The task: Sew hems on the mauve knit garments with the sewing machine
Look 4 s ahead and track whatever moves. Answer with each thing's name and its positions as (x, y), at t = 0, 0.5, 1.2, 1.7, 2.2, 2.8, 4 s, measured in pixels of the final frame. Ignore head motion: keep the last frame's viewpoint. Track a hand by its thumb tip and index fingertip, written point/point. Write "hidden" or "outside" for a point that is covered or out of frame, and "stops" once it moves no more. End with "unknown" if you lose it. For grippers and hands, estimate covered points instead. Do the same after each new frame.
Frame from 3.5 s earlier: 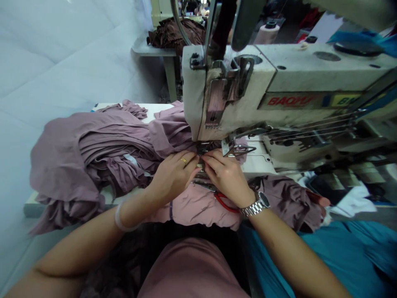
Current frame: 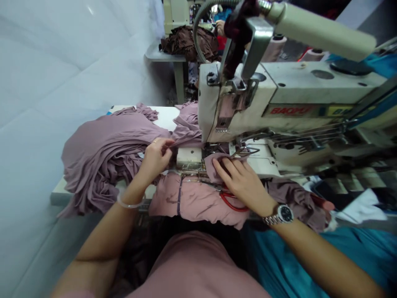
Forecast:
mauve knit garment: (189, 137) (190, 147) (187, 146) (185, 146) (186, 147) (185, 147) (189, 145)
left hand: (170, 149)/(175, 144) (197, 183)/(197, 172) (203, 178)/(204, 168) (196, 177)/(205, 166) (200, 177)/(208, 164) (200, 175)/(209, 162) (204, 172)/(207, 168)
right hand: (224, 176)/(213, 161) (215, 182)/(212, 170) (224, 179)/(220, 163) (217, 181)/(215, 166) (214, 180)/(210, 167) (213, 179)/(210, 167) (214, 173)/(208, 168)

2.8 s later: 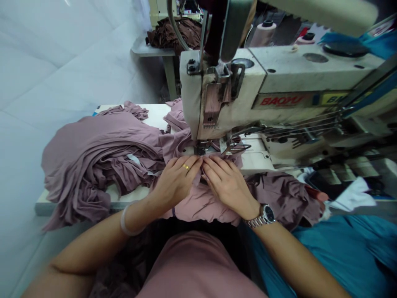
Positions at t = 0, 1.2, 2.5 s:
left hand: (193, 174)/(202, 160) (196, 171)/(200, 166) (200, 169)/(200, 158)
right hand: (207, 177)/(203, 165) (207, 171)/(201, 166) (211, 166)/(202, 156)

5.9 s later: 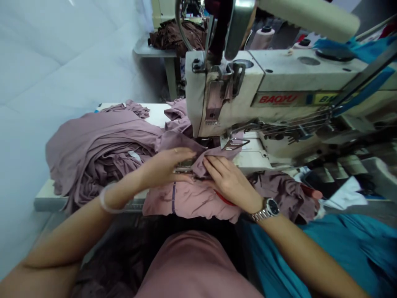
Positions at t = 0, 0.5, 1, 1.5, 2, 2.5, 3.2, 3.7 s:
left hand: (186, 166)/(187, 150) (191, 171)/(197, 160) (194, 170)/(201, 158) (195, 170)/(202, 157) (193, 167)/(200, 155) (195, 168)/(200, 162) (199, 164)/(200, 156) (199, 163)/(200, 154)
right hand: (211, 177)/(205, 163) (213, 173)/(209, 158) (208, 174)/(206, 157) (206, 173)/(204, 158) (206, 170)/(202, 156) (207, 169)/(202, 160) (205, 160)/(201, 154) (207, 158)/(202, 154)

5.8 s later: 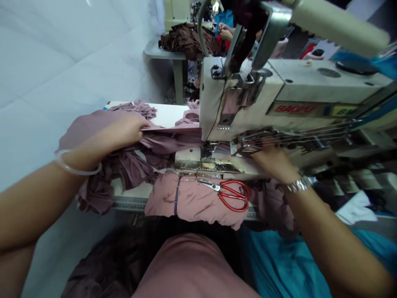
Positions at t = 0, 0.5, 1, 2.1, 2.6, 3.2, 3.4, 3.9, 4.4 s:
mauve knit garment: (177, 138) (182, 138) (184, 143) (177, 142) (176, 143) (177, 143) (178, 142) (183, 142) (181, 140)
right hand: (244, 150)/(249, 148) (303, 166)/(287, 164) (218, 181)/(211, 170) (210, 177)/(208, 162) (211, 177)/(208, 162) (208, 174)/(208, 160) (209, 172)/(207, 157) (211, 172)/(206, 166) (212, 168)/(207, 157)

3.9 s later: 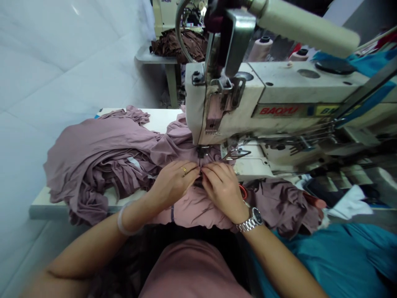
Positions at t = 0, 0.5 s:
left hand: (197, 177)/(201, 171) (199, 172)/(200, 163)
right hand: (205, 177)/(201, 170) (207, 172)/(201, 161)

